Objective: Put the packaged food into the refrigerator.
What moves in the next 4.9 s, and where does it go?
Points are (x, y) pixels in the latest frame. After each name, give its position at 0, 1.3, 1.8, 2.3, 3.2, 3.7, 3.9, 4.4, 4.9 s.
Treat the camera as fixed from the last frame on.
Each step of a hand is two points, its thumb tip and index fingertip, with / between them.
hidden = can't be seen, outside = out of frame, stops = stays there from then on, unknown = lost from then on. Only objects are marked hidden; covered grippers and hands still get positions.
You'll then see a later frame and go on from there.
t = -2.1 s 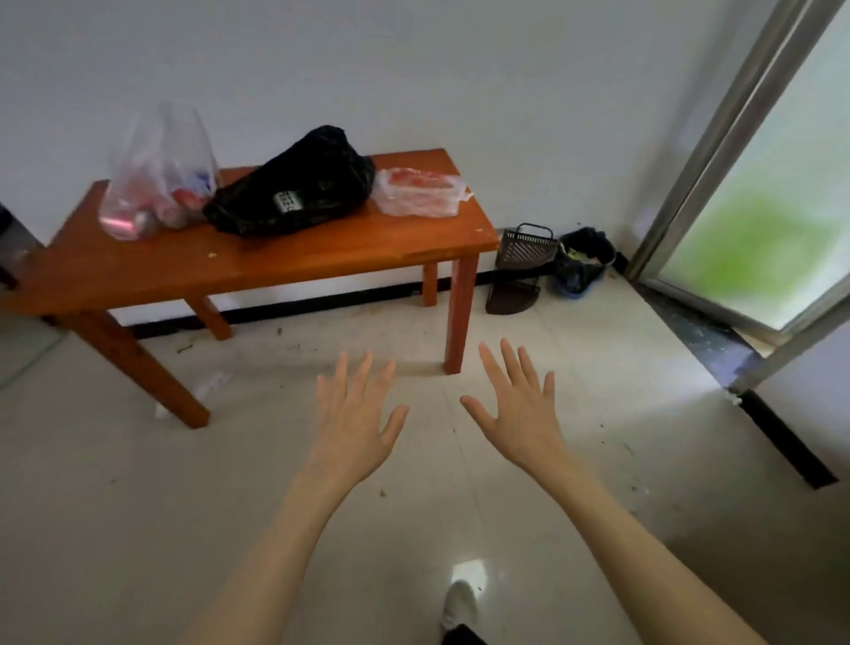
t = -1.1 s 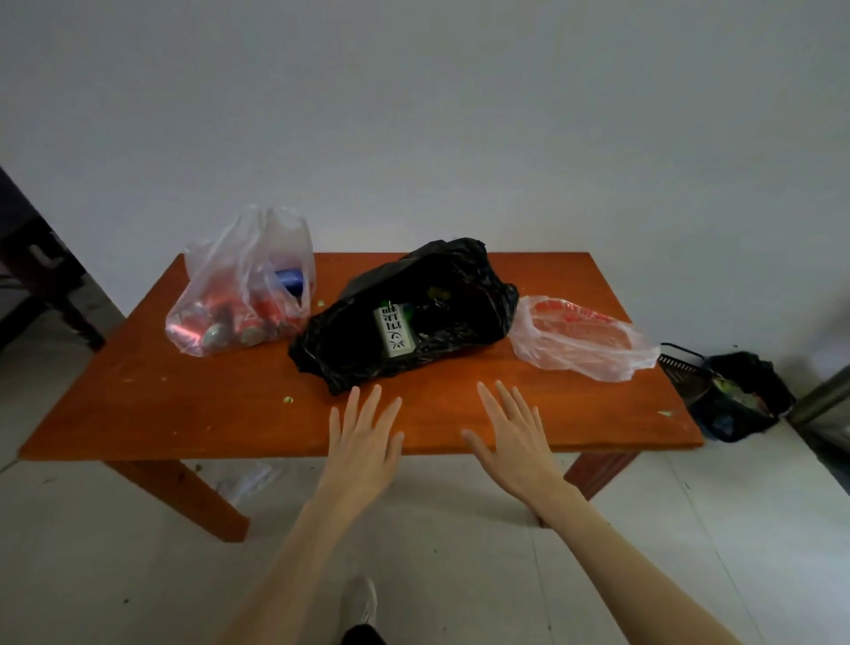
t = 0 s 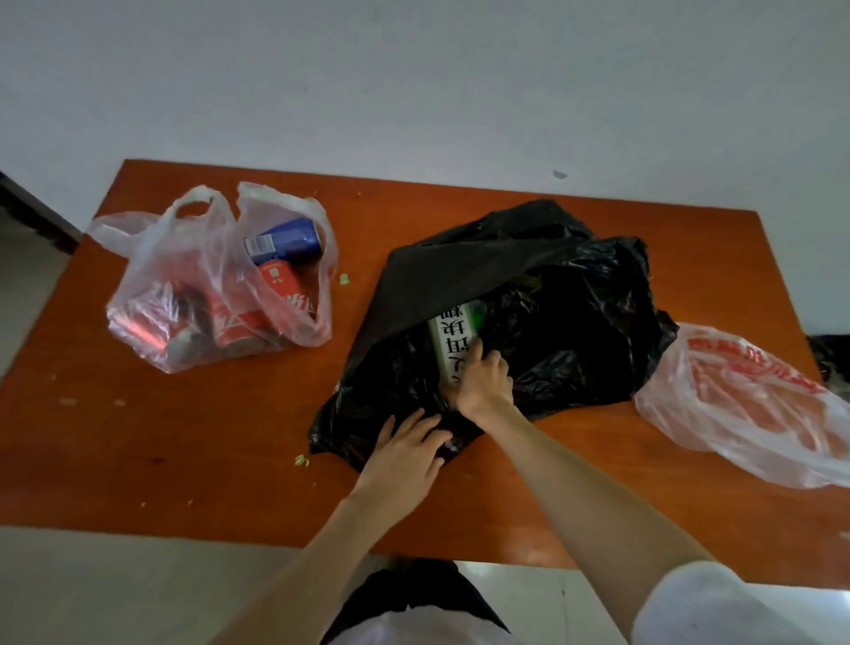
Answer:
white and green food packet: (457, 342) (490, 375) (595, 548) outside hidden hidden hidden hidden hidden
left hand: (443, 448)/(452, 418) (426, 387)/(438, 378) (595, 545)/(596, 521) outside unknown
right hand: (441, 382)/(482, 336) (483, 387)/(507, 374) (570, 609)/(664, 557) outside unknown

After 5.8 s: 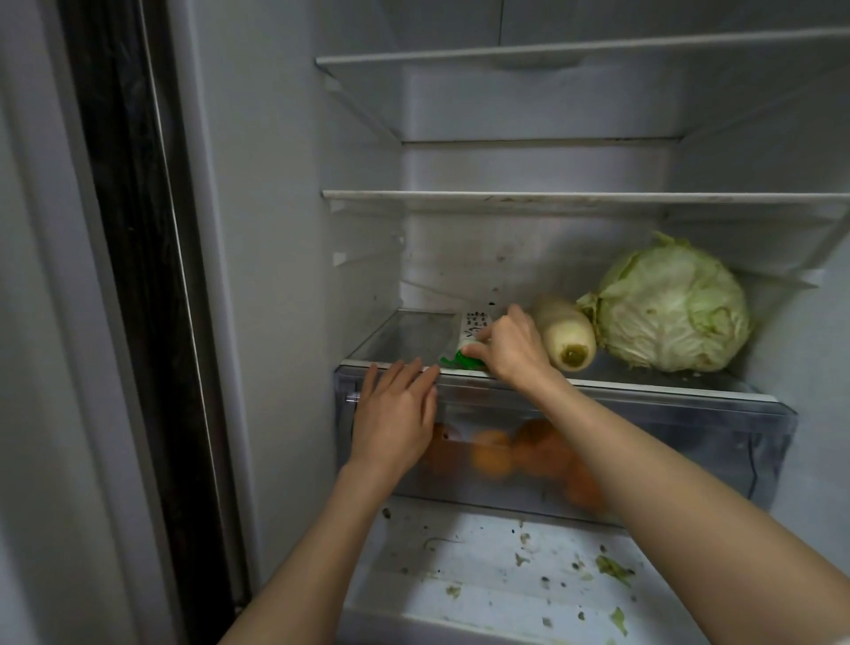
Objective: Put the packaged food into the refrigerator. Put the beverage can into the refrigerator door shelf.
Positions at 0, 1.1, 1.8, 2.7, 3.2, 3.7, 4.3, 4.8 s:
white and green food packet: (471, 339) (489, 350) (489, 350) hidden hidden hidden hidden hidden
left hand: (429, 396)/(432, 386) (490, 477)/(473, 387) unknown
right hand: (463, 344)/(479, 338) (528, 471)/(546, 372) unknown

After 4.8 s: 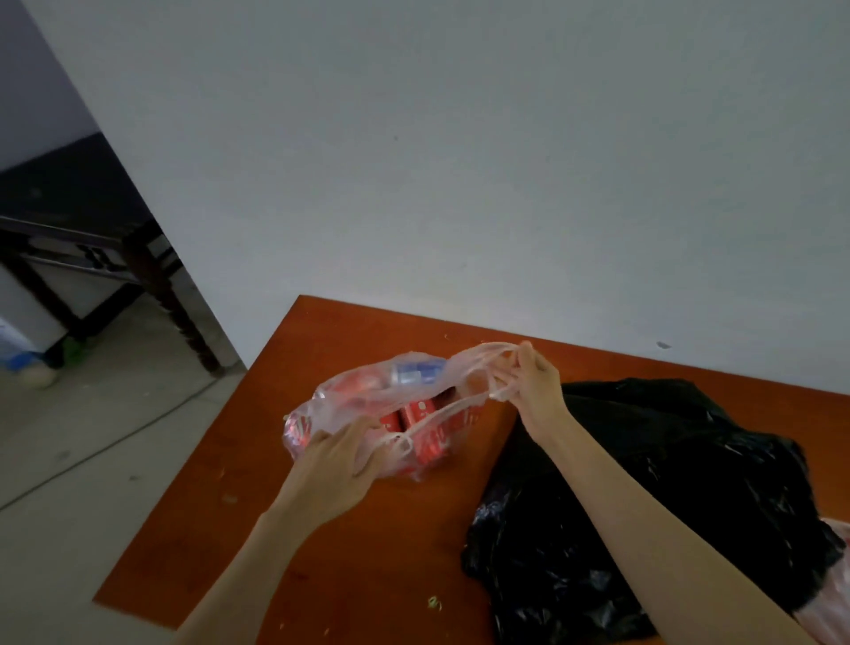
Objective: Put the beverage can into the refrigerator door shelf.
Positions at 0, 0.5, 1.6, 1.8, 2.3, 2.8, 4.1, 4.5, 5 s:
translucent plastic bag with loop handles: (394, 412) (380, 418) (368, 424) (362, 428) (360, 431) (354, 423) (366, 422) (366, 395) (353, 387)
left hand: (391, 439)/(387, 418) (337, 420)/(333, 398) (324, 386)/(314, 392) (319, 417)/(317, 410) (302, 421)/(314, 417) (298, 427)/(312, 427) (345, 415)/(358, 385) (345, 334)/(351, 344) (371, 427)/(384, 412)
right hand: (512, 345)/(498, 361) (413, 412)/(446, 392) (459, 405)/(449, 416) (470, 422)/(454, 418) (463, 454)/(478, 464) (494, 427)/(489, 425) (436, 436)/(454, 407) (467, 374)/(460, 381) (409, 425)/(416, 411)

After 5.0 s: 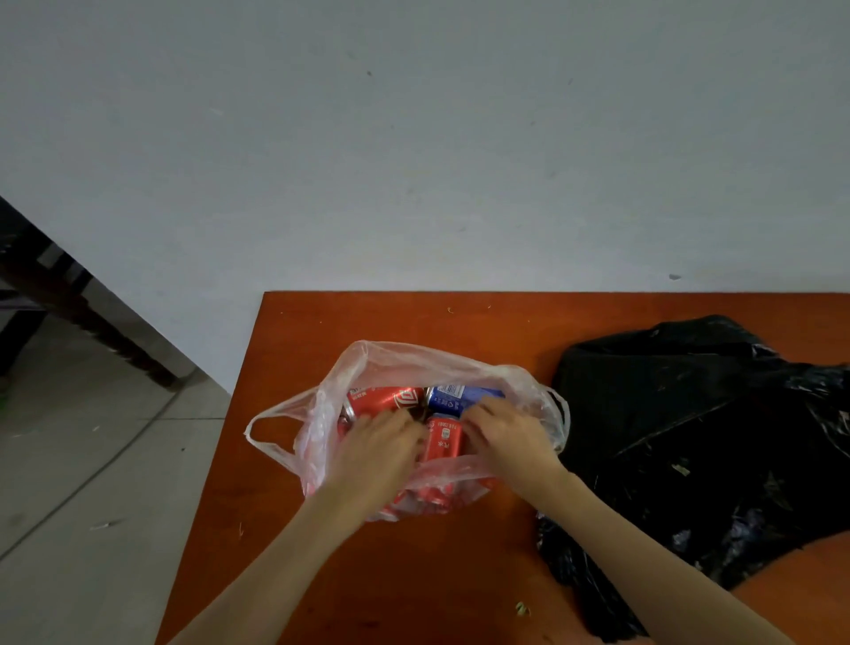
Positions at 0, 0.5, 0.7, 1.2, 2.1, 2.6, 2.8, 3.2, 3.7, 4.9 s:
translucent plastic bag with loop handles: (412, 432) (418, 449) (445, 462) stops
red soda can: (392, 459) (392, 459) (393, 458) (394, 459) (581, 481) outside hidden hidden hidden hidden
red soda can: (440, 455) (440, 455) (439, 462) (441, 462) (693, 512) hidden hidden hidden hidden hidden
left hand: (417, 450)/(426, 429) (416, 471)/(411, 443) (405, 468)/(377, 429) (412, 482)/(368, 432) (583, 495)/(572, 462) unknown
right hand: (460, 438)/(463, 420) (451, 465)/(458, 456) (435, 453)/(452, 456) (424, 449)/(446, 457) (729, 533)/(697, 501) unknown

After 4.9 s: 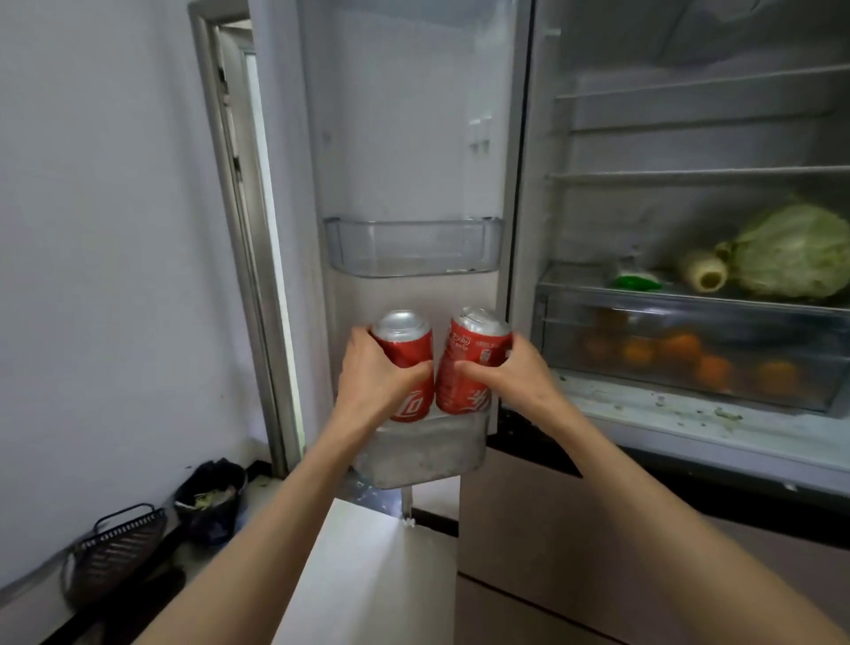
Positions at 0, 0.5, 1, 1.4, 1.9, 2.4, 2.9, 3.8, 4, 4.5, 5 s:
red soda can: (402, 366) (395, 394) (398, 404) (399, 405) (395, 410) hidden hidden hidden hidden hidden hidden
red soda can: (471, 362) (452, 386) (455, 400) (463, 403) (473, 387) hidden hidden hidden hidden hidden hidden
left hand: (437, 361)/(389, 342) (428, 397)/(386, 365) (422, 394)/(380, 365) (410, 387)/(381, 375) (335, 399)/(319, 348) outside unknown
right hand: (451, 367)/(473, 336) (435, 400)/(450, 346) (436, 403)/(449, 361) (451, 390)/(461, 362) (367, 404)/(384, 340) outside unknown

